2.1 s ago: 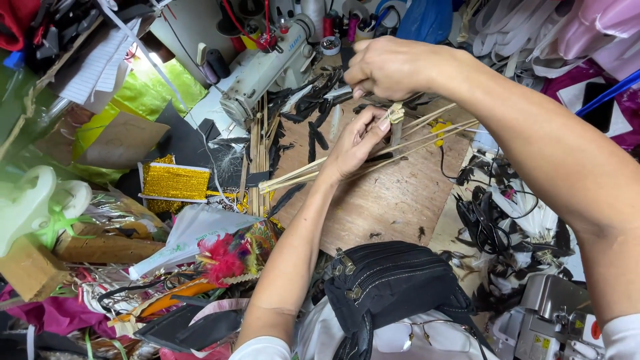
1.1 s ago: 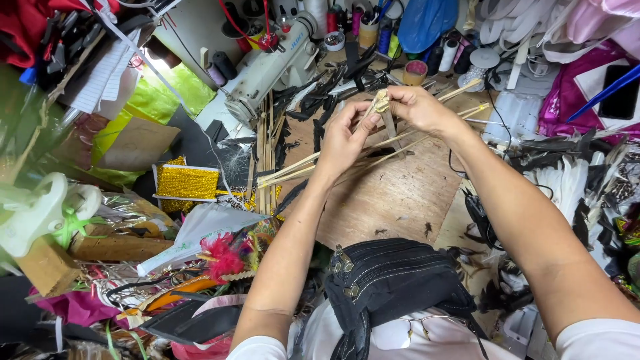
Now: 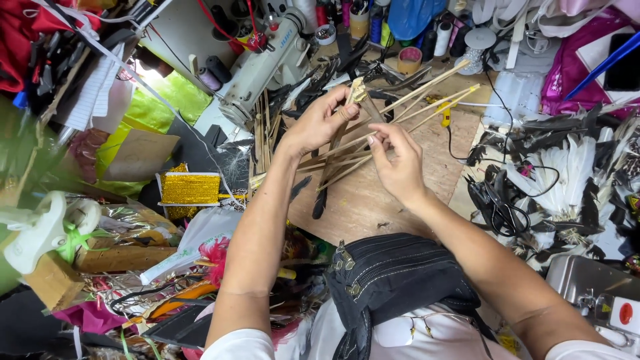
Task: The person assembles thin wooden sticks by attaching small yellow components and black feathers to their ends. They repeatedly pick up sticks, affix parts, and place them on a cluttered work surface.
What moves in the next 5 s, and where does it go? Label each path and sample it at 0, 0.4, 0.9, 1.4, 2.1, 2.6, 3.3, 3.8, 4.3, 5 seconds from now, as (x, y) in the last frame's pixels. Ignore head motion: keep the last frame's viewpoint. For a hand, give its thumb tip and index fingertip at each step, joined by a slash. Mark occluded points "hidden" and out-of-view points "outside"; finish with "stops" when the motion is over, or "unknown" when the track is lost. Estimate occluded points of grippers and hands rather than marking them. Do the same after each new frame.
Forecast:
tied bundle of thin wooden sticks: (358, 138) (353, 142) (351, 138) (352, 147) (347, 154) (348, 154) (352, 165) (353, 152) (368, 136) (384, 123)
left hand: (361, 106)/(356, 110) (363, 109)/(356, 113) (358, 101)/(360, 105) (365, 104)/(368, 103) (372, 121)/(382, 113) (374, 127)/(381, 128) (380, 126)/(382, 140) (371, 106)/(384, 111) (363, 85)/(373, 80) (386, 100)/(399, 96)
right hand: (368, 138)/(366, 126) (347, 135)/(361, 118) (372, 128)/(370, 134) (365, 114)/(365, 123) (340, 73)/(350, 84) (373, 27)/(384, 36) (410, 105)/(402, 108) (380, 128)/(388, 133) (388, 121)/(385, 119) (390, 108)/(398, 104)

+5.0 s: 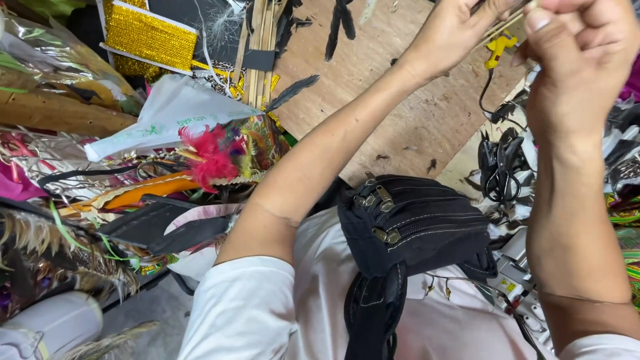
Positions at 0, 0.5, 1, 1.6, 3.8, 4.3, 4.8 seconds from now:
tied bundle of thin wooden sticks: (485, 35) (461, 35) (463, 40) (466, 46) (458, 96) (449, 58) (440, 59)
left hand: outside outside/(445, 3) unknown
right hand: (527, 13)/(543, 11) (408, 134)/(411, 122) (350, 149)/(345, 148) (548, 141)/(548, 135) unknown

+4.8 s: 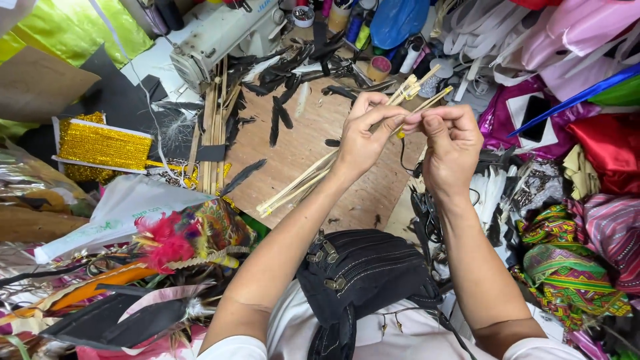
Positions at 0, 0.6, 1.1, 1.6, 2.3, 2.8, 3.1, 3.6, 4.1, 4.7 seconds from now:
tied bundle of thin wooden sticks: (355, 148) (347, 154) (345, 153) (346, 156) (346, 159) (345, 161) (347, 160) (351, 162) stops
left hand: (399, 116)/(404, 111) (410, 120)/(411, 115) (406, 114)/(409, 112) (408, 118)/(410, 116) (410, 122)/(416, 127) (409, 126)/(408, 114) (408, 114)/(414, 115) (419, 126)/(418, 110) stops
right hand: (430, 112)/(428, 114) (462, 92)/(468, 89) (454, 89)/(452, 87) (439, 97)/(444, 96) (423, 120)/(424, 125) (413, 120)/(415, 124) (416, 120)/(417, 120) (453, 111)/(452, 115) (442, 113)/(443, 121) (444, 119)/(442, 132)

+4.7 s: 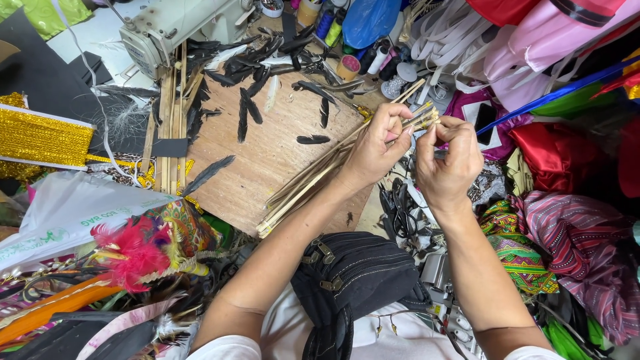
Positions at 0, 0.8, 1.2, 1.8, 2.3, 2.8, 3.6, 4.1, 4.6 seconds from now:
left hand: (411, 132)/(413, 117) (411, 135)/(412, 119) (412, 138)/(411, 121) (410, 132)/(413, 124) (406, 130)/(407, 126) (402, 127)/(405, 124) (406, 134)/(408, 133) (400, 109)/(403, 101) (432, 124)/(441, 114)
right hand: (437, 124)/(436, 136) (437, 125)/(438, 133) (437, 129)/(439, 138) (434, 130)/(439, 137) (427, 133)/(430, 135) (428, 139)/(436, 123) (416, 133)/(415, 120) (415, 139)/(412, 137) (412, 135)/(408, 143)

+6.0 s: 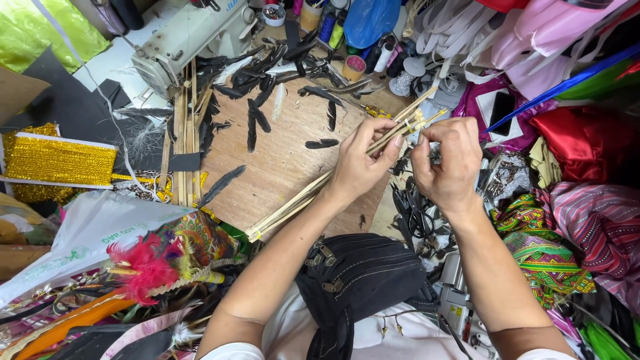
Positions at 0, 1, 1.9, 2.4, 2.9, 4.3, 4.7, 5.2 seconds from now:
left hand: (401, 141)/(395, 125) (401, 136)/(402, 113) (405, 135)/(406, 111) (401, 132)/(403, 109) (402, 132)/(402, 108) (392, 118)/(395, 114) (396, 121)/(399, 118) (398, 125)/(398, 122)
right hand: (428, 134)/(423, 135) (426, 141)/(426, 148) (434, 126)/(436, 122) (413, 145)/(403, 144) (413, 151)/(404, 152) (417, 121)/(430, 93) (423, 114)/(427, 107) (423, 118)/(421, 118)

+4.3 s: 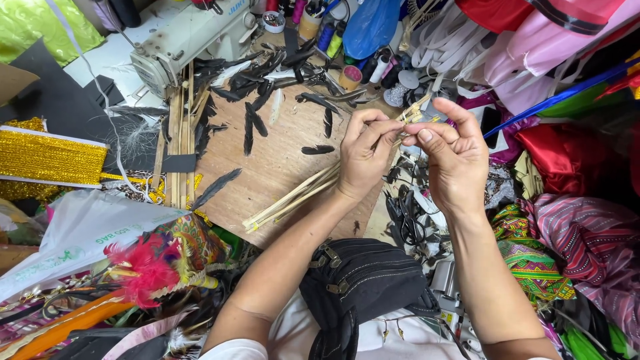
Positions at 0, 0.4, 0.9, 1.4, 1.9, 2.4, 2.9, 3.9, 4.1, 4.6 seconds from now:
left hand: (397, 127)/(401, 124) (401, 130)/(404, 127) (403, 134)/(404, 131) (407, 137)/(410, 141) (408, 135)/(411, 122) (407, 129)/(415, 124) (401, 129)/(406, 115) stops
right hand: (422, 131)/(434, 105) (427, 125)/(431, 118) (427, 128)/(426, 128) (433, 131)/(432, 135) (431, 132)/(430, 132) (428, 129)/(428, 131) (432, 137)/(432, 143) (423, 143)/(423, 151) (421, 144)/(422, 152) (431, 145)/(432, 154)

